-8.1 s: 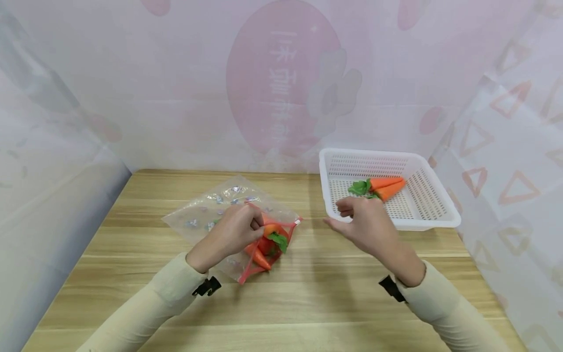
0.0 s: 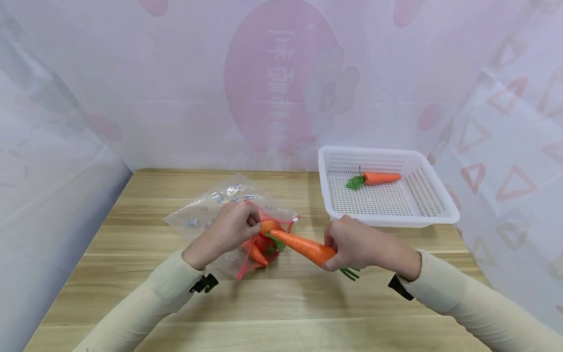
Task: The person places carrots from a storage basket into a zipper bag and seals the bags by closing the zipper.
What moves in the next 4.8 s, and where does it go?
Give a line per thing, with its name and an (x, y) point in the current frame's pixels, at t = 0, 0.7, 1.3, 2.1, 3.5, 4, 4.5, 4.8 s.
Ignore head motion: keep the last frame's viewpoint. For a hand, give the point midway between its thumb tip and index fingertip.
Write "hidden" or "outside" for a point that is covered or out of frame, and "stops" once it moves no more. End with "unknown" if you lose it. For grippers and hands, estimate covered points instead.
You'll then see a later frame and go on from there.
long carrot with thin green stems: (311, 249) (292, 266) (277, 263) (260, 255) (244, 252) (239, 258) stops
right hand: (321, 261) (304, 276) (285, 273) (266, 263) (243, 255) (251, 258) (269, 253) (280, 248)

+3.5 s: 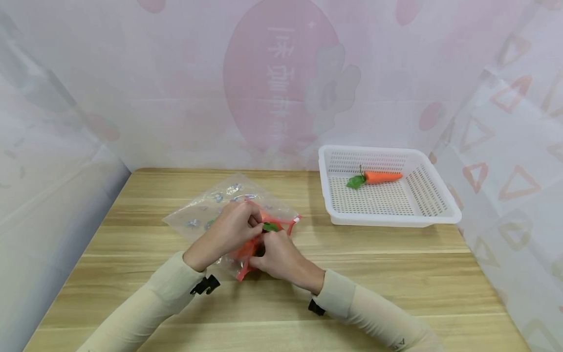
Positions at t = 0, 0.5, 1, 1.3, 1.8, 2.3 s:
right hand: (242, 256) (251, 259) (269, 253) (281, 248) (307, 231) (336, 199)

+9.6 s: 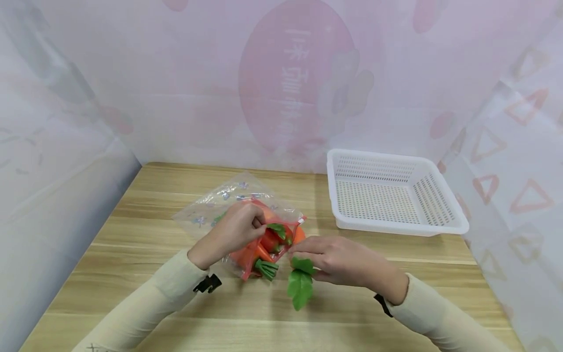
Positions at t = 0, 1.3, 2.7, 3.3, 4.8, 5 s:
carrot with broad green leaves: (301, 246) (291, 229) (288, 220) (282, 213) (275, 207) (275, 207)
right hand: (292, 264) (289, 240) (288, 236) (286, 233) (298, 217) (295, 217)

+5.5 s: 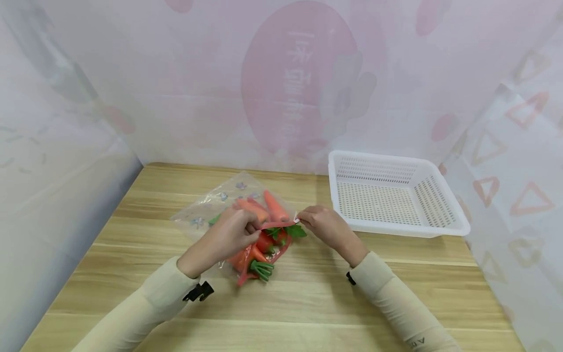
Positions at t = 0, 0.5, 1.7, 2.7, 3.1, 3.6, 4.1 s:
clear zipper bag with red seal: (242, 221) (242, 222) (240, 222) (240, 221) (242, 222) (247, 218) (260, 210)
long carrot with thin green stems: (240, 261) (240, 261) (240, 261) (240, 261) (240, 261) (233, 231) (254, 219)
left hand: (250, 233) (253, 237) (233, 276) (233, 272) (230, 268) (219, 246) (209, 219)
right hand: (291, 221) (291, 220) (292, 221) (292, 221) (292, 220) (297, 214) (305, 201)

